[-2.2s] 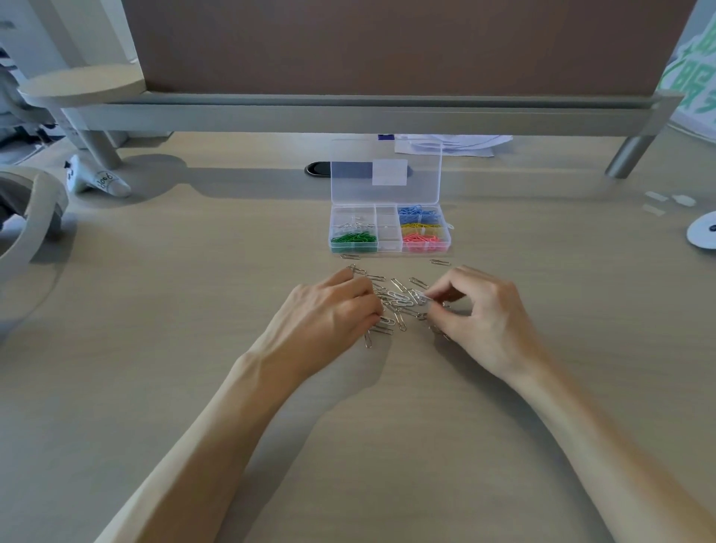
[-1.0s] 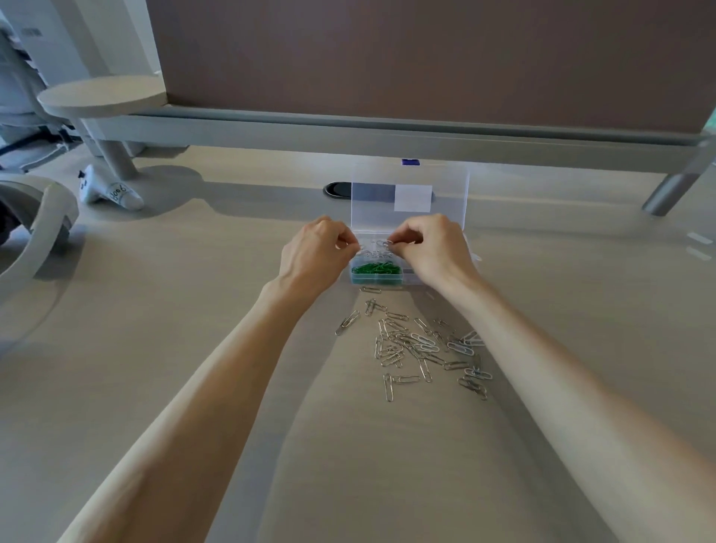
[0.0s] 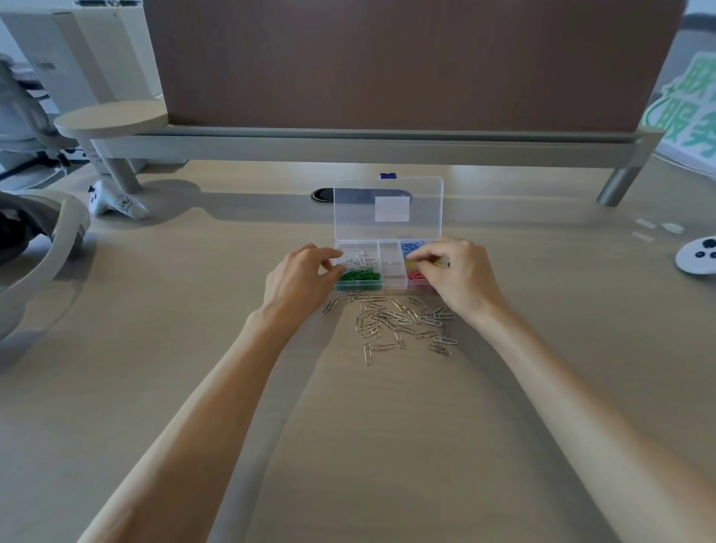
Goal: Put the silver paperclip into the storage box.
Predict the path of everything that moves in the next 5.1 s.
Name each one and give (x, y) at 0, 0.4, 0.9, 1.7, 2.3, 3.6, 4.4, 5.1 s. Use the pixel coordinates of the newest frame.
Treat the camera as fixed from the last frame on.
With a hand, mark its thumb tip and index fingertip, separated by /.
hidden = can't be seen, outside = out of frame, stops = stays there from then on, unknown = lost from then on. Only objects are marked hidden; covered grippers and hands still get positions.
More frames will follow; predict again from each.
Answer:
pile of silver paperclips: (397, 321) (397, 321) (412, 321) (413, 324) (411, 325) (425, 323) (429, 325) (404, 318)
left hand: (342, 258)/(340, 246) (335, 255)/(336, 239) (398, 327)/(401, 314) (398, 310)/(396, 307) (395, 303)/(393, 307) (401, 311)/(388, 323) (387, 325)/(379, 332) (356, 237)/(359, 244)
right hand: (418, 261)/(407, 258) (453, 299)/(434, 294) (486, 312)/(453, 293) (437, 314)/(443, 317) (426, 325)/(429, 323) (435, 316)/(443, 317) (436, 304)/(443, 306) (393, 264)/(396, 264)

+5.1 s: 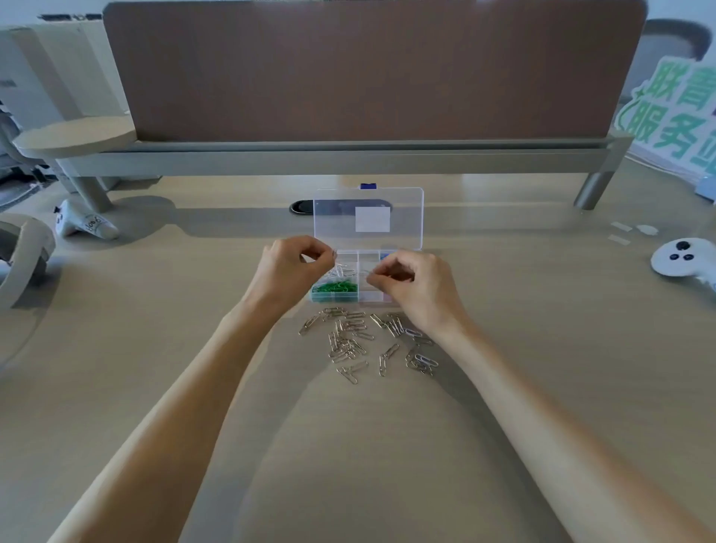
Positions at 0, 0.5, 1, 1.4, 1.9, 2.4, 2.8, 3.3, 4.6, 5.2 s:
left hand: (331, 253)/(333, 260) (327, 259)/(329, 265) (314, 255)/(322, 252) (324, 272)/(344, 267) (412, 328)/(416, 318) (411, 320)/(406, 320) (412, 314)/(419, 313) (417, 312)/(421, 306) (320, 264)/(328, 263) (310, 306)/(320, 300)
right hand: (369, 279)/(372, 280) (343, 260)/(340, 258) (384, 254)/(377, 256) (441, 314)/(427, 307) (433, 345)/(438, 345) (428, 359)/(436, 361) (430, 321)/(434, 325) (431, 315)/(424, 302) (426, 314)/(421, 317) (424, 320)/(415, 313)

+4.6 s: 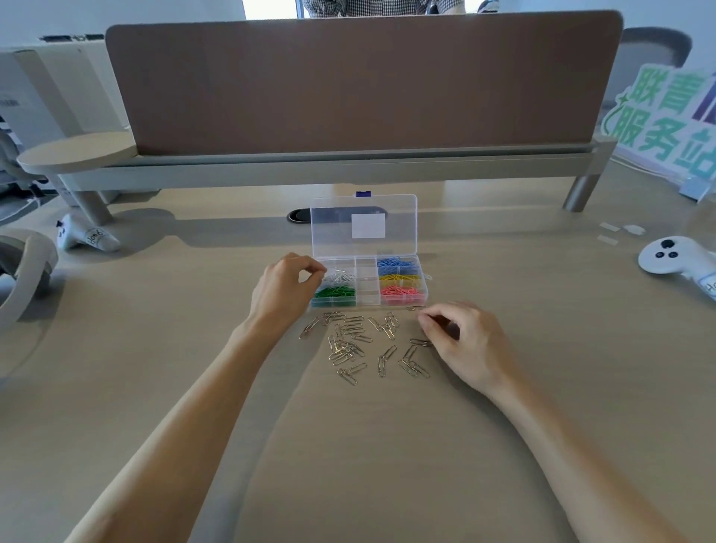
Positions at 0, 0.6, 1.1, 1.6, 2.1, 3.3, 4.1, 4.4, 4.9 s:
small bunch of silver paperclips: hidden hidden hidden hidden hidden (375, 329) (349, 266) (339, 254) hidden
left hand: (318, 270)/(325, 270) (310, 312)/(319, 306) (327, 326)/(336, 318) (338, 378)/(336, 322) (351, 369)/(346, 326) (347, 338)/(346, 340) (327, 263)/(327, 265) (323, 253)/(328, 250) (323, 295)/(332, 288)
right hand: (422, 316)/(417, 319) (420, 322)/(412, 316) (423, 335)/(410, 328) (399, 381)/(394, 339) (367, 378)/(367, 304) (371, 324)/(371, 327) (364, 263)/(368, 271) (347, 249)/(350, 254) (347, 256)/(344, 251)

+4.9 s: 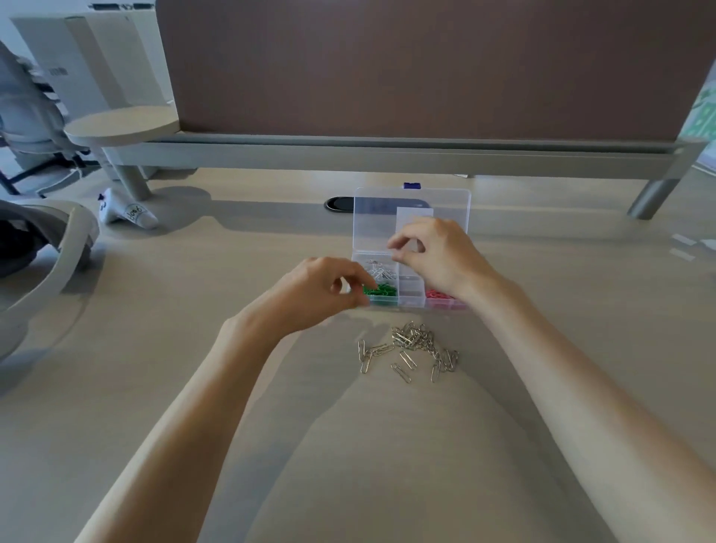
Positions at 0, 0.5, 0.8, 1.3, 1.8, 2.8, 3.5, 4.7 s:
pile of silver paperclips: (411, 346) (417, 344) (411, 344) (407, 344) (395, 335) (408, 339) stops
left hand: (367, 293)/(376, 286) (371, 365)/(361, 344) (383, 343)/(379, 343) (395, 355)/(392, 326) (394, 336)/(397, 315) (382, 270)/(382, 273) (361, 239)/(361, 239) (352, 294)/(356, 295)
right hand: (393, 252)/(391, 247) (410, 388)/(417, 306) (430, 358)/(433, 335) (390, 385)/(412, 316) (393, 341)/(388, 327) (421, 319)/(420, 318) (406, 267)/(405, 264) (427, 280)/(410, 276)

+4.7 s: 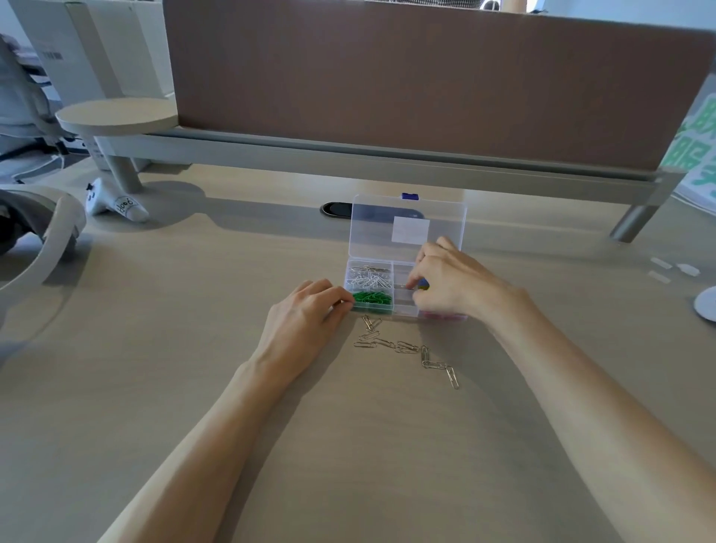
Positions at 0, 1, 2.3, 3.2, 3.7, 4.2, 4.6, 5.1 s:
left hand: (347, 300)/(350, 301) (345, 299)/(348, 303) (345, 298)/(348, 303) (366, 334)/(372, 316) (383, 345)/(385, 340) (407, 374)/(392, 327) (413, 365)/(395, 336) (401, 358)/(393, 347)
right hand: (422, 289)/(404, 284) (427, 294)/(388, 291) (397, 277)/(398, 275) (454, 374)/(427, 337) (415, 357)/(409, 349) (413, 356)/(392, 340) (412, 357)/(410, 354) (403, 358)/(405, 352)

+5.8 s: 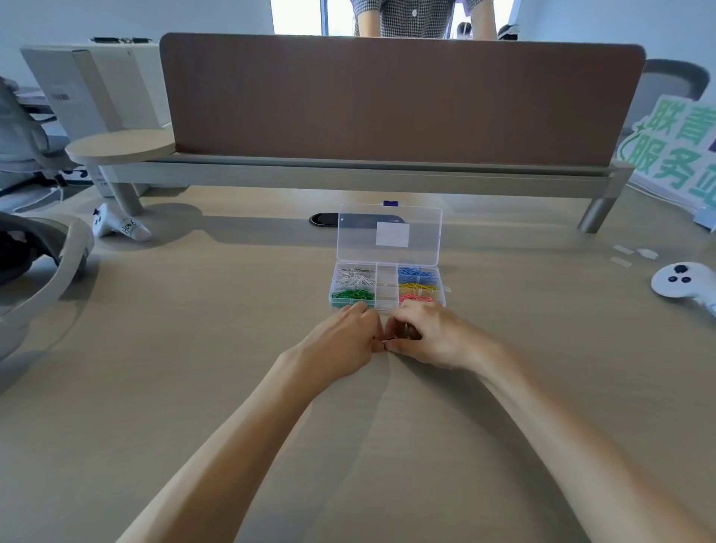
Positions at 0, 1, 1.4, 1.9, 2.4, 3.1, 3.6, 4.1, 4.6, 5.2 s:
pile of silver paperclips: (384, 341) (383, 336) (388, 344) (376, 344) (376, 344) (376, 344) (371, 344) (379, 339) (391, 342) (406, 349)
small bunch of silver paperclips: hidden hidden hidden hidden hidden hidden hidden (382, 331) (409, 313) (415, 310)
left hand: (373, 337)/(376, 331) (381, 337)/(383, 329) (384, 333)/(382, 328) (367, 301)/(365, 301) (358, 264)/(358, 262) (348, 295)/(349, 296) (364, 345)/(362, 337) (359, 328)/(364, 335) (378, 335)/(376, 337) (408, 345)/(394, 338)
right hand: (385, 343)/(390, 339) (387, 344)/(392, 342) (389, 332)/(388, 334) (394, 351)/(389, 344) (398, 314)/(391, 309) (371, 262)/(364, 257) (380, 346)/(369, 338) (390, 327)/(395, 332) (415, 316)/(414, 319) (419, 313)/(417, 316)

